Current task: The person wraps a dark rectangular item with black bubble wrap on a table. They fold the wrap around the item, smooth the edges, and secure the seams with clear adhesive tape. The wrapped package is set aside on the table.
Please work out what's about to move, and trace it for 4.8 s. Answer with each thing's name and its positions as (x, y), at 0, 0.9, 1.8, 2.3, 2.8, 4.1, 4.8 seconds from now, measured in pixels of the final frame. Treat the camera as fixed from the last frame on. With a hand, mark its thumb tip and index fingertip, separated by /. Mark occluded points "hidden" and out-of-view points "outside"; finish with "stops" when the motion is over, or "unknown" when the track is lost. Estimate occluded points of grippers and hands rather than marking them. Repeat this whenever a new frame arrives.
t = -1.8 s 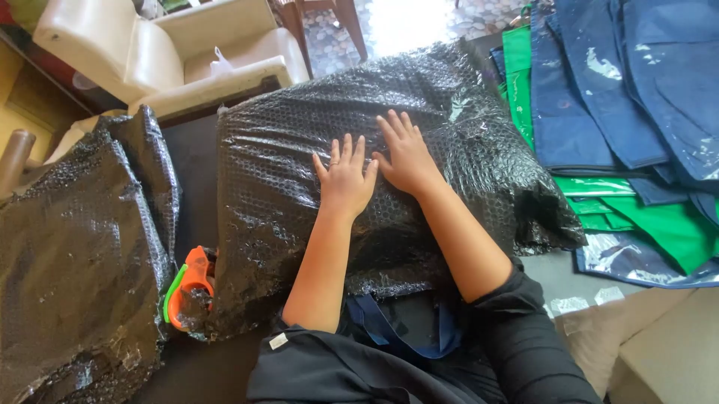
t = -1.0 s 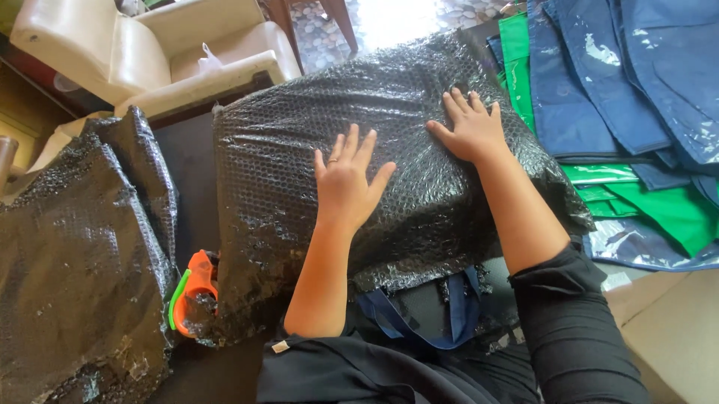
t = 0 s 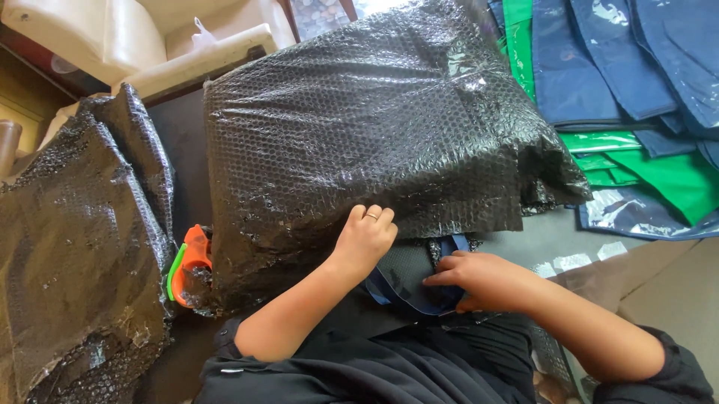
black bubble-wrapped package: (371, 146) (380, 150) (386, 142) (381, 138) stops
dark blue bag with strap handles: (425, 286) (408, 194) (455, 165) (435, 188) (455, 175) (461, 176) hidden
left hand: (386, 227)/(383, 237) (356, 202)/(362, 206) (384, 238)/(389, 236) (378, 234)/(380, 233) (390, 243)/(394, 244) (395, 245)/(399, 241) (385, 226)/(392, 226)
right hand: (463, 310)/(434, 285) (411, 119)/(427, 116) (444, 204)/(438, 192) (432, 145)/(430, 139) (450, 132)/(454, 134) (426, 153)/(419, 147) (453, 220)/(440, 212)

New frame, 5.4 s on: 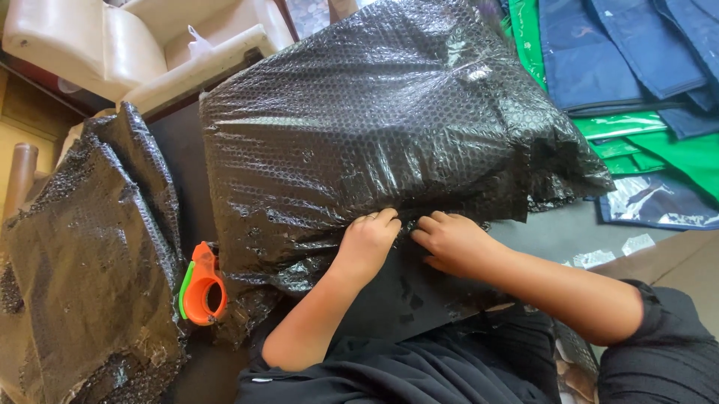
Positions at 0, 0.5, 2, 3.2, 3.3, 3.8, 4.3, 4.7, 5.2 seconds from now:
left hand: (388, 228)/(393, 231) (400, 245)/(395, 222) (416, 186)/(412, 185) (392, 215)/(397, 214) (392, 216)/(395, 218) (391, 216)/(394, 217) (391, 215)/(393, 215) (391, 210)/(382, 215) (385, 211)/(378, 212)
right hand: (431, 263)/(423, 239) (447, 247)/(443, 250) (377, 142)/(378, 131) (389, 206)/(399, 180) (406, 236)/(405, 210) (415, 226)/(413, 205) (426, 205)/(423, 205) (414, 188)/(430, 196) (417, 196)/(434, 195)

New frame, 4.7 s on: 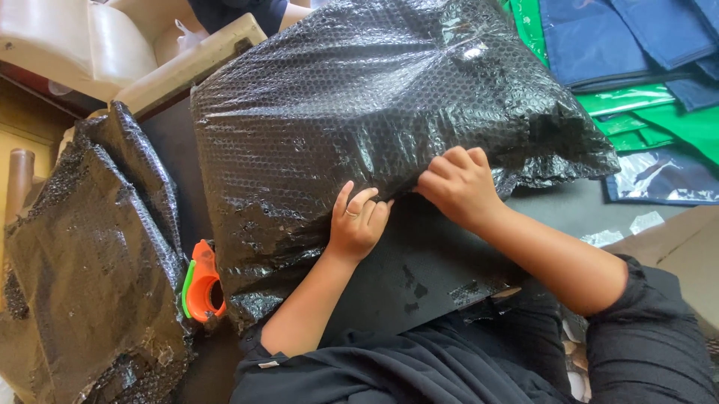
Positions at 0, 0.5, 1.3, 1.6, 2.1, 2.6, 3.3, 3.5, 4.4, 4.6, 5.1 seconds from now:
strip of clear tape: (646, 222) (646, 222) (646, 222) (646, 222) (643, 221) (402, 233) (379, 201) (374, 199) (380, 192) hidden hidden
left hand: (391, 201)/(382, 207) (385, 203)/(378, 204) (390, 199)/(380, 211) (390, 198)/(380, 210) (389, 197)/(379, 209) (384, 202)/(378, 205) (379, 198)/(372, 204) (384, 204)/(372, 202) (376, 191)/(364, 213) (376, 192)/(364, 212) (336, 224)/(334, 218)
right hand: (414, 177)/(431, 185) (417, 185)/(435, 183) outside (668, 239)/(645, 238) (653, 227)/(651, 230) (415, 230)/(414, 235) (382, 197)/(396, 204) (384, 195)/(389, 199) (387, 192)/(389, 177) (394, 195)/(387, 197) (394, 177)/(396, 169)

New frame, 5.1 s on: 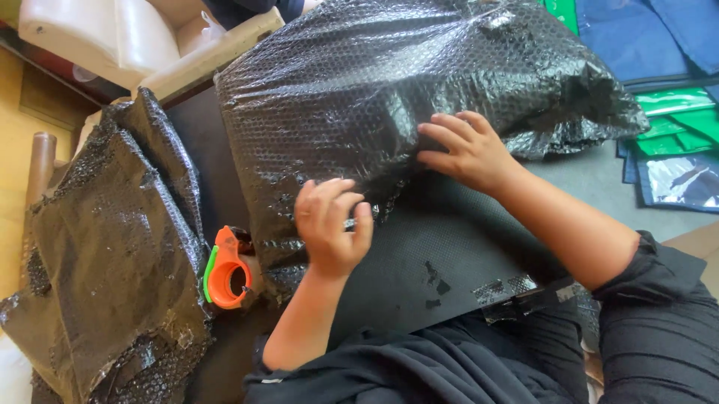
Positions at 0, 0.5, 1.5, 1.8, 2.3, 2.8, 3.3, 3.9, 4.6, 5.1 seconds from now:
black bubble-wrapped package: (399, 101) (399, 110) (391, 93) (402, 72) (347, 27) (329, 11) (351, 20) (341, 33) stops
left hand: (363, 204)/(361, 198) (284, 257)/(248, 229) (278, 289)/(249, 248) (268, 237)/(259, 267) (174, 223)/(148, 180) (192, 186)/(134, 207) (257, 245)/(221, 220) (271, 192)/(261, 190) (224, 171)/(233, 176) (239, 169)/(235, 161)
right hand: (419, 162)/(421, 155) (383, 232)/(379, 231) (394, 197)/(381, 192) (377, 170)/(346, 171) (257, 148)/(220, 159) (215, 174)/(207, 180) (244, 193)/(255, 194) (250, 187)/(245, 184) (268, 166)/(253, 155) (260, 139)/(248, 138)

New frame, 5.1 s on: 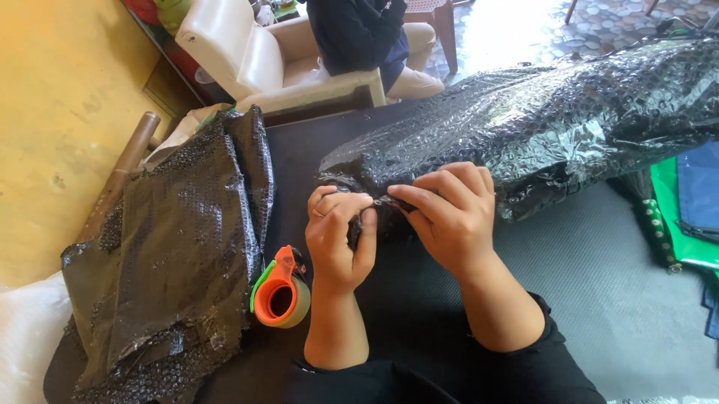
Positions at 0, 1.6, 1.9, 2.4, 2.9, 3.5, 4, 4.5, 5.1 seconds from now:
black bubble-wrapped package: (517, 129) (527, 135) (534, 138) (539, 158) (522, 168) (531, 156) (554, 134) (515, 138) (519, 135)
strip of clear tape: outside outside outside outside outside (608, 366) (388, 183) (382, 192) (376, 182)
left hand: (372, 209)/(372, 201) (342, 187)/(347, 187) (346, 184)/(352, 186) (377, 197)/(379, 200) (381, 197)/(382, 199) (370, 194)/(372, 194) (366, 193)/(360, 189) (361, 188)/(362, 185) (358, 184)/(357, 184)
right hand: (401, 190)/(393, 187) (388, 213)/(358, 175) (544, 216)/(522, 196) outside outside (610, 360)/(617, 367) (396, 198)/(402, 177) (395, 194)/(391, 184) (387, 191)/(377, 172)

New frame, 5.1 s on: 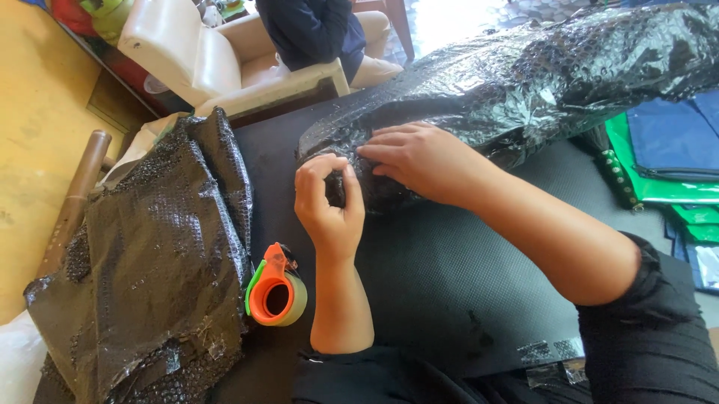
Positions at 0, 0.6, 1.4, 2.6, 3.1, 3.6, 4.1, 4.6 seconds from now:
black bubble-wrapped package: (494, 95) (485, 101) (434, 154) (433, 164) (429, 157) (425, 154) (425, 159) (436, 159)
left hand: (345, 163)/(345, 163) (323, 164)/(321, 162) (283, 204)/(298, 188) (514, 297)/(507, 282) (507, 302)/(538, 288) (498, 272)/(506, 272) (504, 269)/(510, 273) (519, 282)/(521, 280)
right hand: (373, 169)/(360, 151) (453, 142)/(451, 105) (608, 239)/(612, 214) (579, 309)/(552, 281) (568, 281)/(596, 271) (555, 284)/(557, 271) (527, 308)/(522, 271) (537, 284)/(523, 272)

